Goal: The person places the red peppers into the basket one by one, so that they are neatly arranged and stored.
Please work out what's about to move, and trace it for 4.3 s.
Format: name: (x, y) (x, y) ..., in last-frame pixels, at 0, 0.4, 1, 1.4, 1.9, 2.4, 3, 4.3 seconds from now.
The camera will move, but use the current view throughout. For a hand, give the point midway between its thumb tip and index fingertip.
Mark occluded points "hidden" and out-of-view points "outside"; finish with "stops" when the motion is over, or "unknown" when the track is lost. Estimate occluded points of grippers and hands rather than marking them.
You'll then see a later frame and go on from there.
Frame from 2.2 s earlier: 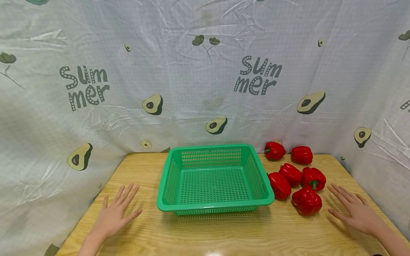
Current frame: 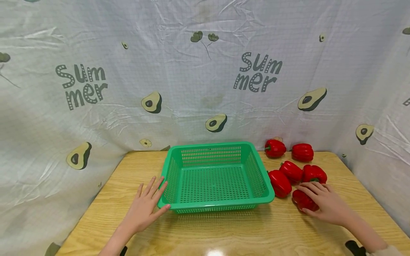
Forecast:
red bell pepper: (306, 199) (305, 200) (308, 201) (311, 198) (310, 193) (303, 186) (293, 176) (264, 157)
right hand: (296, 199) (296, 203) (301, 203) (301, 202) (298, 194) (294, 187) (284, 174) (256, 156)

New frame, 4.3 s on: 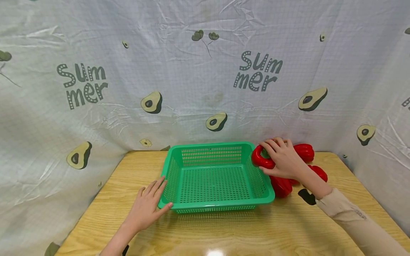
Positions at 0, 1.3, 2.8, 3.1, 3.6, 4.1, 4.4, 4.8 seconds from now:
red bell pepper: (265, 156) (244, 155) (238, 164) stops
right hand: (256, 155) (236, 154) (231, 164) (230, 164) (231, 164) (237, 164) (244, 169) (252, 171)

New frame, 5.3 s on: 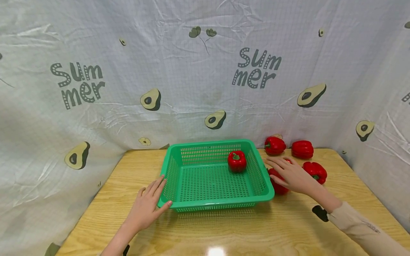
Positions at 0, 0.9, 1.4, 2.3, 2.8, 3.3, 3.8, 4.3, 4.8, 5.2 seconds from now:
red bell pepper: (279, 182) (279, 182) (279, 181) (288, 192) (294, 193) (296, 192) (295, 189) (293, 184) (290, 177) (285, 170)
right hand: (265, 169) (272, 174) (271, 176) (276, 190) (280, 194) (284, 196) (280, 193) (280, 188) (276, 181) (272, 174)

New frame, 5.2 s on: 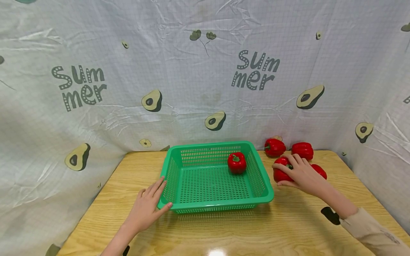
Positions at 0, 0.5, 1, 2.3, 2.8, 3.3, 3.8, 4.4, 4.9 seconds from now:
red bell pepper: (284, 171) (278, 164) (265, 163) (245, 172) (244, 175) stops
right hand: (271, 175) (266, 168) (254, 163) (235, 174) (233, 175) (234, 177) (233, 178) (232, 178) (241, 174)

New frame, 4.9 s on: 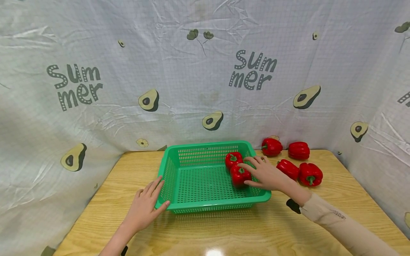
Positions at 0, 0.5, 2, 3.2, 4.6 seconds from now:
right hand: (239, 174) (256, 172) (273, 161) (271, 169) (272, 171)

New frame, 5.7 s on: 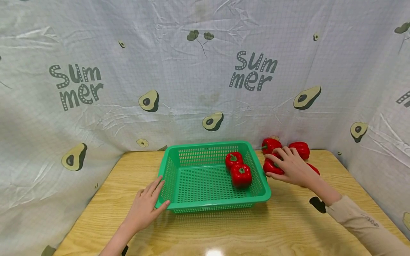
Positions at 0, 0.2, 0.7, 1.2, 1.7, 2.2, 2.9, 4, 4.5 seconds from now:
red bell pepper: (275, 165) (273, 163) (261, 158) (245, 154) (233, 150) (221, 150) (218, 157) (217, 163) (217, 163)
right hand: (263, 165) (261, 163) (249, 160) (233, 157) (222, 151) (211, 150) (208, 158) (207, 164) (207, 164)

